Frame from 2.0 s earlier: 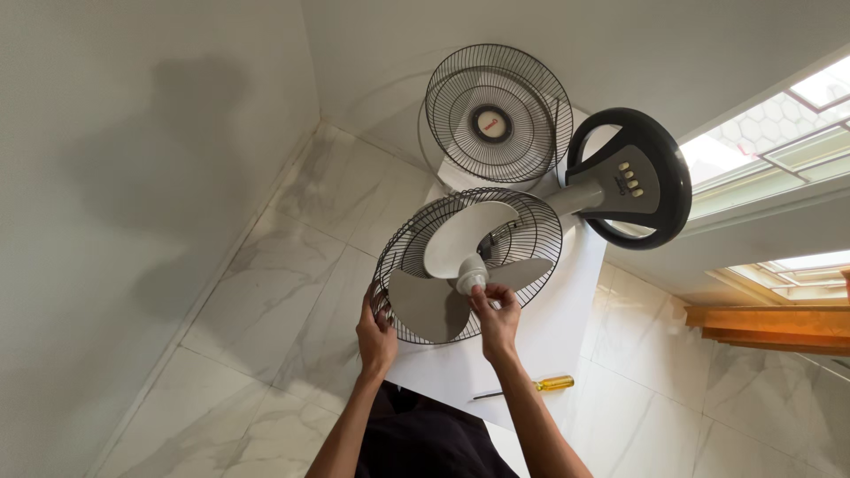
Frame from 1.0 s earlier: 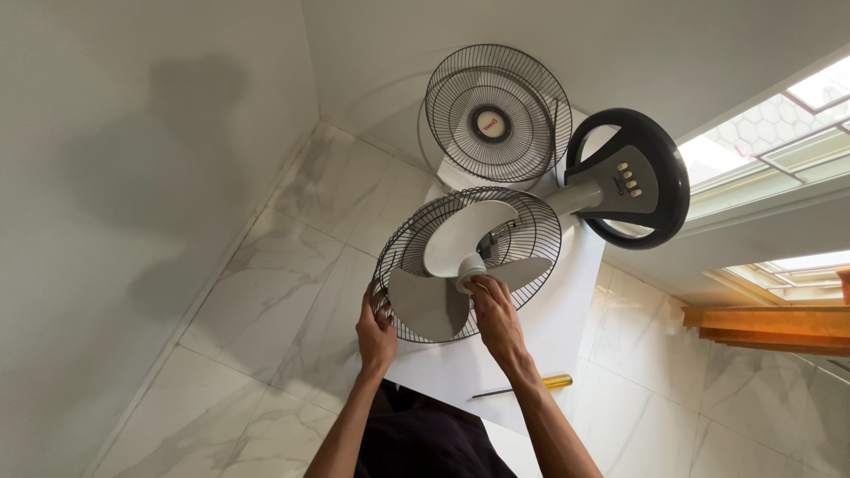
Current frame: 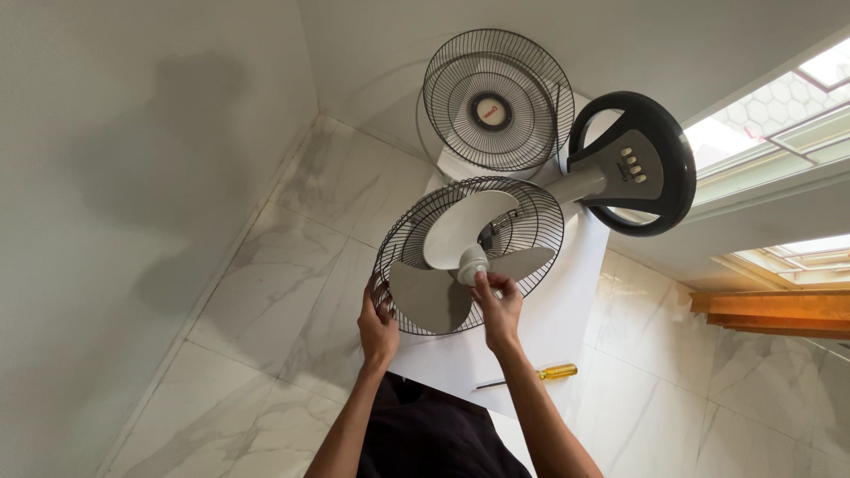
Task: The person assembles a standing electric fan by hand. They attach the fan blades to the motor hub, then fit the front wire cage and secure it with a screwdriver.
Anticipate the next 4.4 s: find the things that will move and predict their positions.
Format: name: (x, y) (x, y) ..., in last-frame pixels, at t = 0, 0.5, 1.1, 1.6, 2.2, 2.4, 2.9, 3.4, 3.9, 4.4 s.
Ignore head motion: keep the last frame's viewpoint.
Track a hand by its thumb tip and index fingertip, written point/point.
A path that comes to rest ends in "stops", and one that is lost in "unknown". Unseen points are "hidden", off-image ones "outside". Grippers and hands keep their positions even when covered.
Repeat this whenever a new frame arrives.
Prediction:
right hand: (481, 273)/(483, 277) (470, 285)/(472, 267) (491, 277)/(478, 277) (477, 276)/(485, 271) (473, 283)/(473, 268) (478, 277)/(499, 265) (490, 273)/(474, 273) (475, 279)/(486, 269) (482, 290)/(467, 273) (473, 290)/(488, 271)

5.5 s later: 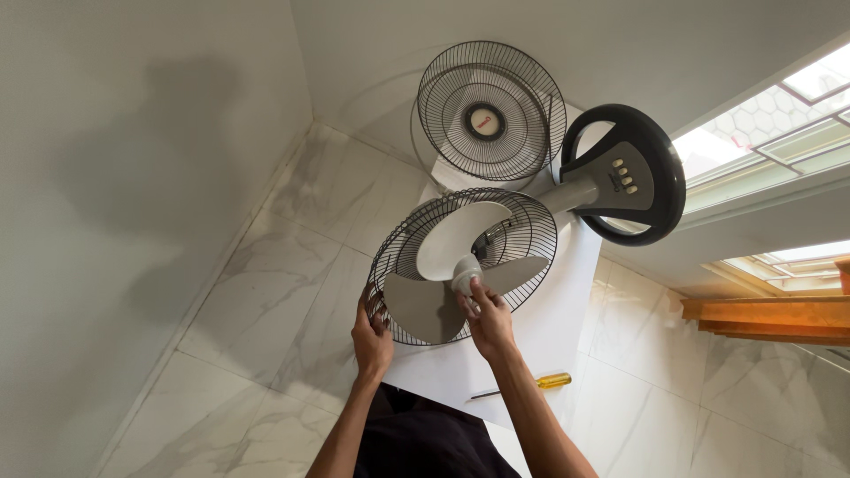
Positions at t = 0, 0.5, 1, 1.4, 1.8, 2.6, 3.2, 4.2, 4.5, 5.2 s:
left hand: (374, 316)/(368, 285) (379, 318)/(368, 287) (376, 314)/(362, 286) (404, 290)/(388, 269) (398, 292)/(385, 278) (398, 297)/(390, 281) (398, 297)/(387, 282) stops
right hand: (478, 281)/(473, 284) (459, 290)/(472, 276) (457, 297)/(466, 277) (462, 292)/(468, 274) (464, 295)/(481, 274) (462, 295)/(469, 278) (457, 285)/(475, 280) (456, 289)/(473, 273) stops

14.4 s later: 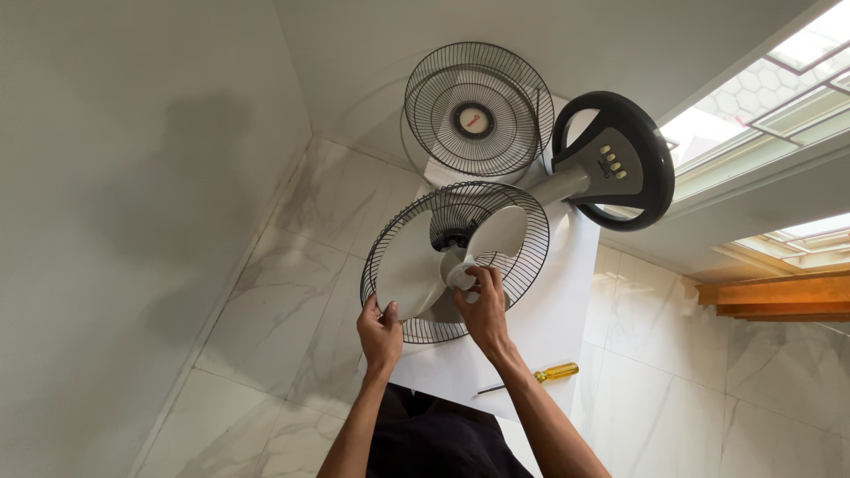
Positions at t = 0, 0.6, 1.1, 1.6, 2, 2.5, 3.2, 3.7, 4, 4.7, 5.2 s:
left hand: (395, 303)/(390, 290) (396, 302)/(392, 292) (396, 302)/(390, 290) (396, 301)/(392, 289) (396, 301)/(392, 291) (396, 301)/(391, 290) (388, 302)/(379, 295) (365, 284)/(353, 267) (360, 283)/(351, 266) (361, 309)/(352, 281) (363, 307)/(356, 279)
right hand: (456, 289)/(467, 270) (458, 291)/(467, 270) (457, 289)/(469, 271) (458, 290)/(469, 269) (458, 290)/(468, 268) (458, 289)/(469, 270) (486, 291)/(499, 268) (500, 289)/(500, 283) (511, 269)/(509, 265) (472, 232)/(469, 222) (460, 237)/(452, 223)

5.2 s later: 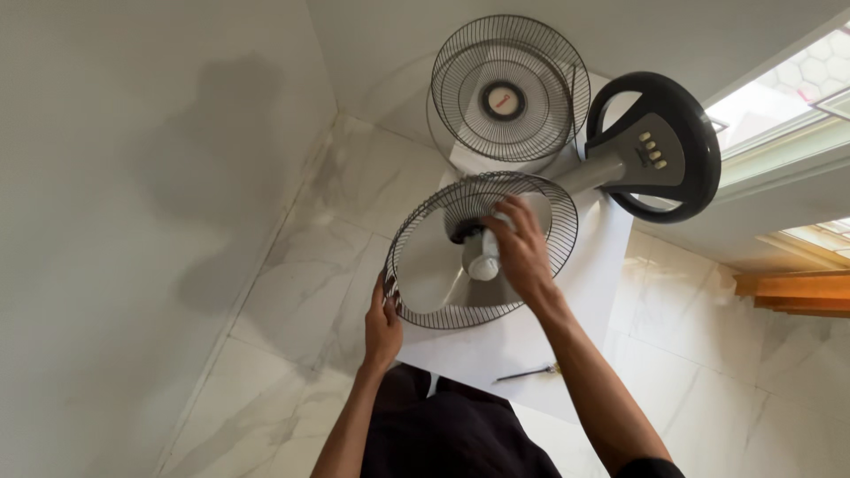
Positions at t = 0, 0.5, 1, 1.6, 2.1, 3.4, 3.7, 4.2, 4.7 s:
right hand: (490, 232)/(482, 218) (546, 280)/(539, 272) (471, 314)/(475, 310) (452, 313)/(452, 312) (488, 308)/(491, 304) (488, 309)/(491, 307) (489, 308)/(493, 306) (537, 273)/(541, 270) (546, 244)/(547, 236)

